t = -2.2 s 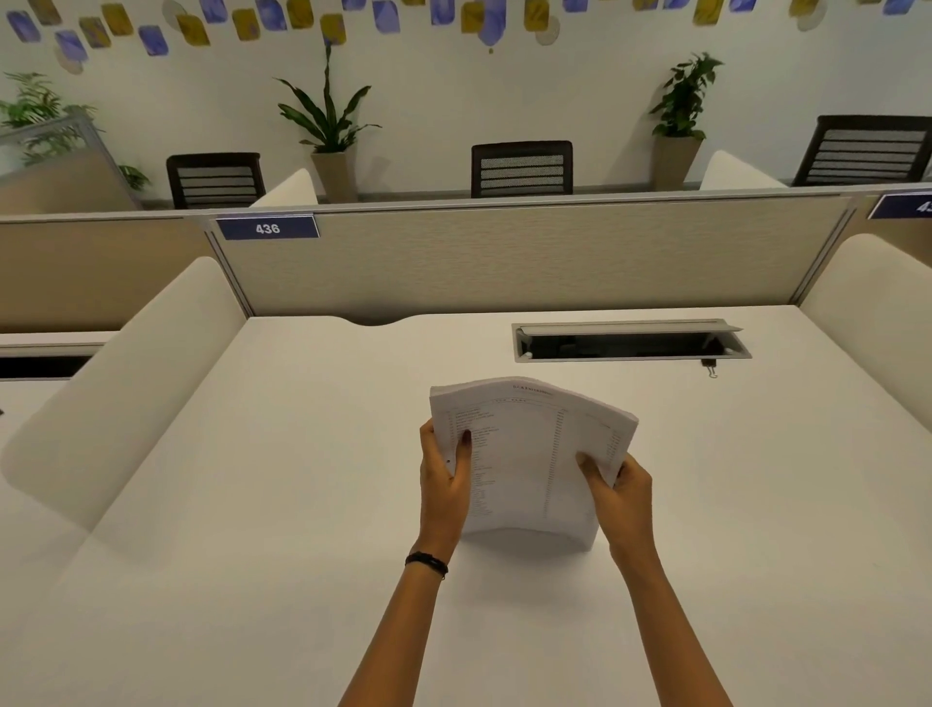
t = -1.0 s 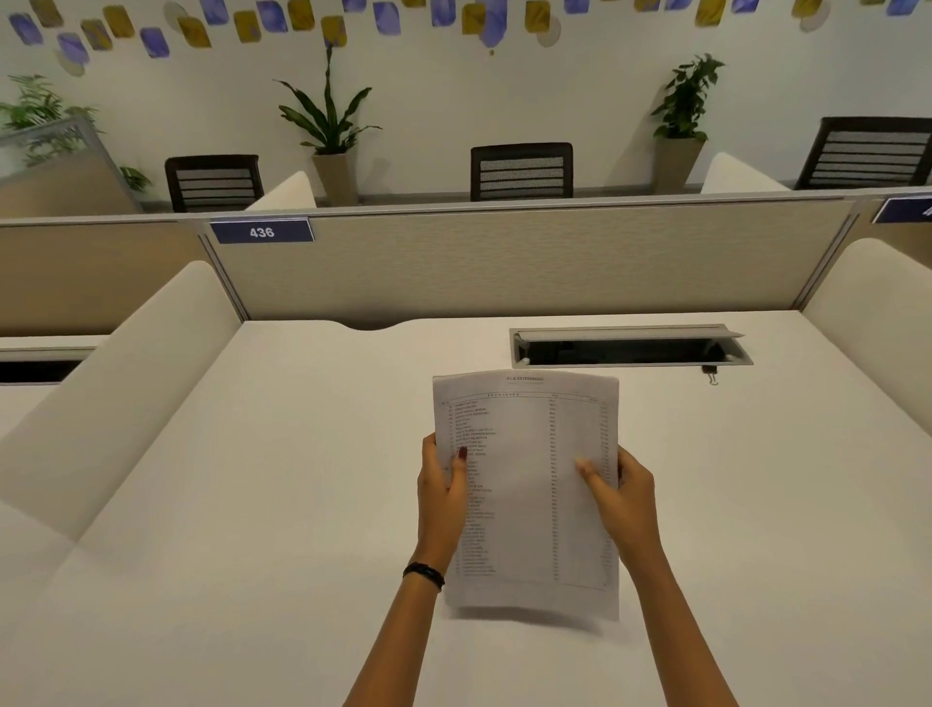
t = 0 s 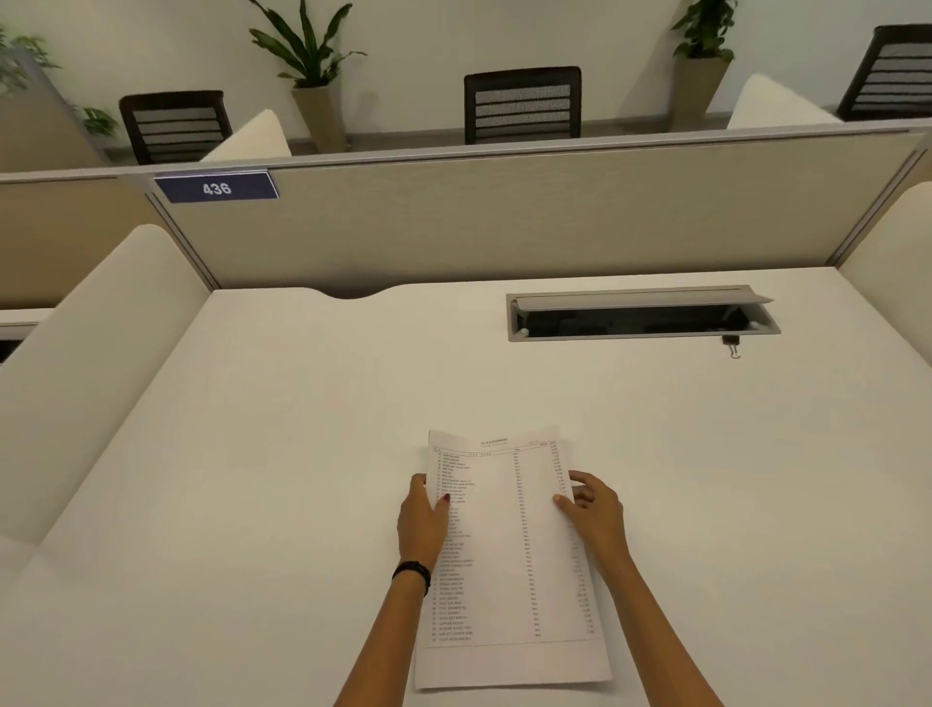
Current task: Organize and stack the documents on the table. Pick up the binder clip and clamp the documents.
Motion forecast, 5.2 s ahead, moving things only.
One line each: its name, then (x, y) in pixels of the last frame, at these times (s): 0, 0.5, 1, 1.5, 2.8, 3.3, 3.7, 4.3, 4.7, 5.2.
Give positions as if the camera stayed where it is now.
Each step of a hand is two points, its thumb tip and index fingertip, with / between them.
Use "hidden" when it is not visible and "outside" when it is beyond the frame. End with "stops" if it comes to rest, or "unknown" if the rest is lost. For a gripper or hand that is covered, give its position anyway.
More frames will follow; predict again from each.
black binder clip: (731, 341) (731, 341) (731, 341) (731, 341) (661, 395) (645, 418) (643, 436) (592, 460) (555, 471) (542, 471)
left hand: (447, 493)/(439, 484) (462, 468)/(437, 435) (595, 430)/(595, 411) (614, 416)/(604, 381) (638, 419)/(640, 396) (630, 439)/(638, 424) (623, 462)/(633, 442) (570, 477)/(579, 462) (540, 463)/(527, 460) (524, 467)/(528, 455)
right hand: (555, 494)/(562, 475) (608, 480)/(609, 464) (696, 442)/(691, 425) (723, 381)/(738, 361) (665, 387)/(664, 385) (651, 406)/(649, 402) (649, 424)/(652, 418) (605, 444)/(597, 434) (569, 459)/(561, 450) (552, 466)/(542, 460)

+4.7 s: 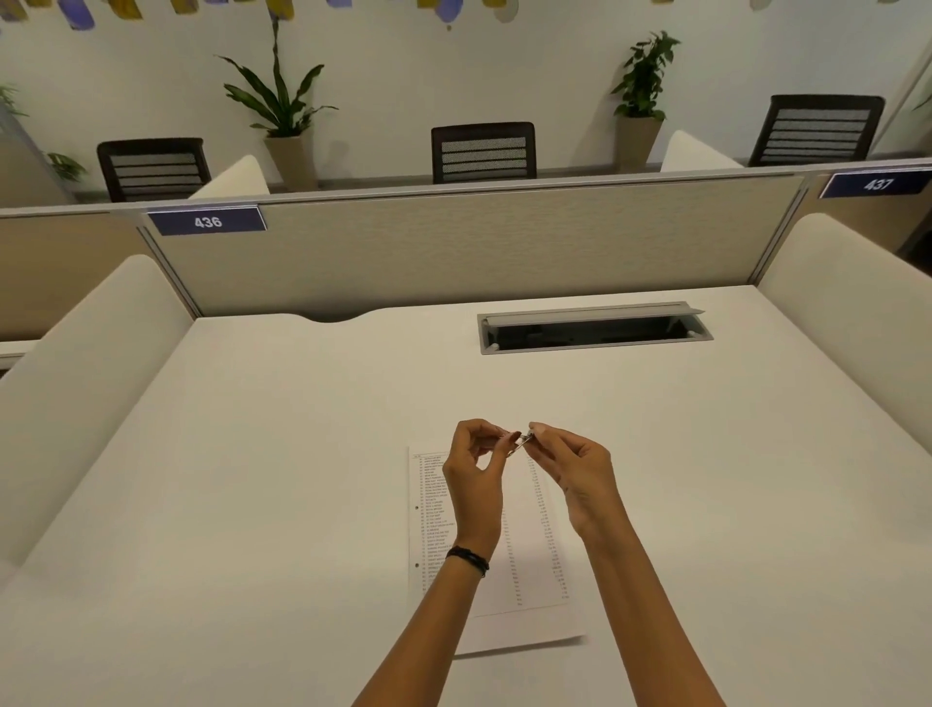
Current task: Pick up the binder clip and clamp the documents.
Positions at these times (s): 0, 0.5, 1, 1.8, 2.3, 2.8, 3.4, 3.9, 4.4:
black binder clip: (526, 439) (514, 438) (522, 442) (527, 451) (503, 457) (508, 452) (492, 443) (474, 444) (437, 448)
left hand: (513, 433)/(502, 428) (499, 436)/(503, 424) (523, 461)/(517, 432) (531, 469)/(514, 424) (511, 454)/(514, 433) (516, 463)/(508, 433) (493, 448)/(497, 445) (466, 453)/(465, 440) (423, 462)/(400, 456)
right hand: (536, 428)/(530, 423) (523, 434)/(514, 429) (531, 438)/(523, 434) (533, 444)/(522, 442) (508, 448)/(497, 445) (512, 446)/(500, 443) (500, 449)/(502, 431) (481, 454)/(484, 440) (446, 461)/(447, 446)

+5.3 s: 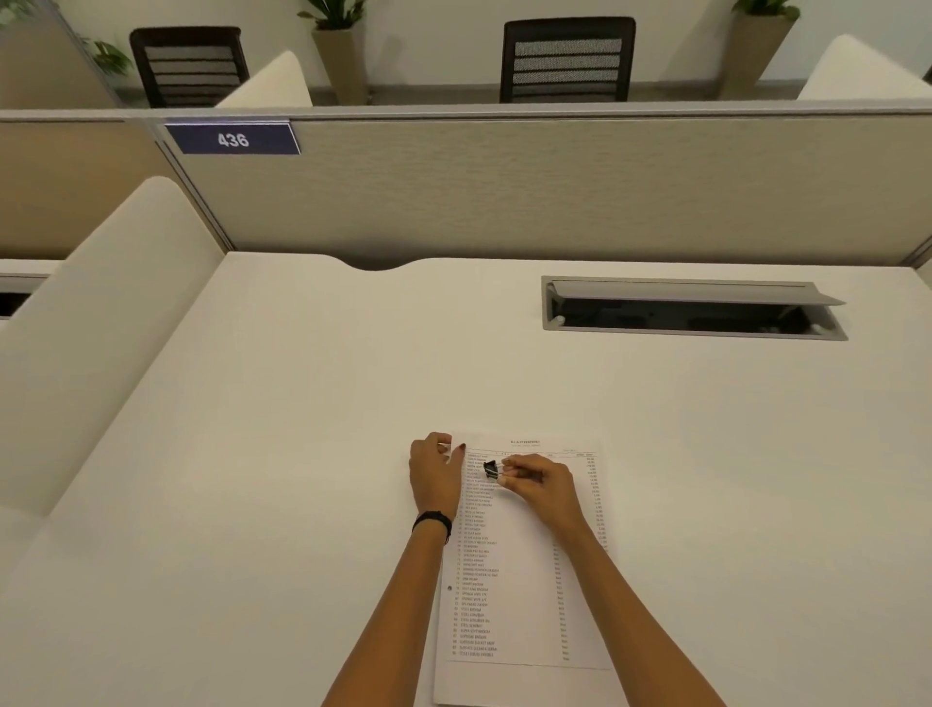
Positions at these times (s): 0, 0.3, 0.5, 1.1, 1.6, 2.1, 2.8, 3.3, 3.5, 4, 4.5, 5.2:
stack of printed documents: (524, 563) (524, 563) (523, 562) (524, 561) (527, 560) (524, 560) (518, 566) (515, 581) (511, 596) (525, 578) (548, 505) (504, 394)
black binder clip: (491, 469) (491, 468) (490, 468) (490, 463) (492, 429) (494, 424) (492, 430) (487, 439) (483, 446) (464, 420) (489, 338) (440, 266)
left hand: (461, 446)/(453, 444) (478, 453)/(452, 446) (470, 437)/(466, 449) (462, 436)/(463, 455) (468, 434)/(469, 448) (470, 435)/(474, 448) (477, 434)/(480, 447) (469, 442)/(474, 456) (463, 450)/(470, 461) (444, 433)/(447, 443) (457, 453)/(469, 444) (418, 423)/(417, 408)
right hand: (500, 482)/(503, 465) (500, 481)/(503, 462) (499, 480)/(503, 463) (499, 473)/(504, 458) (500, 434)/(500, 422) (502, 424)/(500, 415) (498, 439)/(495, 418) (539, 419)/(545, 382) (598, 445)/(631, 414) (579, 563)/(577, 547) (611, 498)/(603, 492) (564, 402)/(567, 390)

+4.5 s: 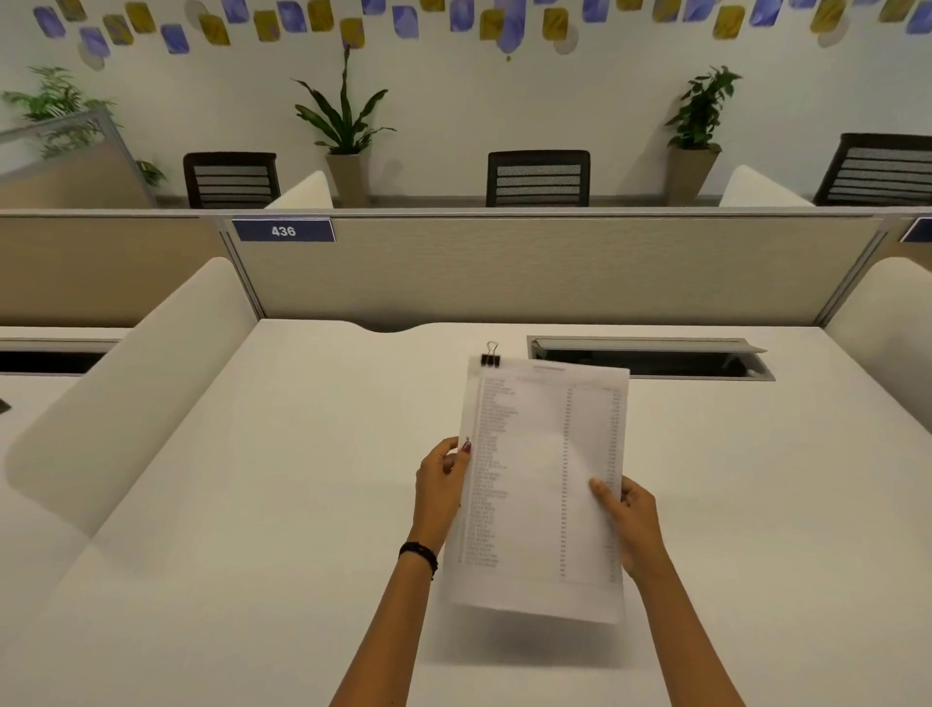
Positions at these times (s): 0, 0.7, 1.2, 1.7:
stack of printed documents: (540, 487) (502, 411) (475, 400) (471, 375)
black binder clip: (491, 359) (451, 314) (439, 337) (438, 322)
left hand: (469, 444)/(477, 439) (434, 434)/(432, 425) (425, 415)/(427, 411) (420, 396)/(421, 390)
right hand: (589, 481)/(583, 480) (549, 415)/(551, 409) (521, 419)/(523, 412) (512, 396)/(515, 389)

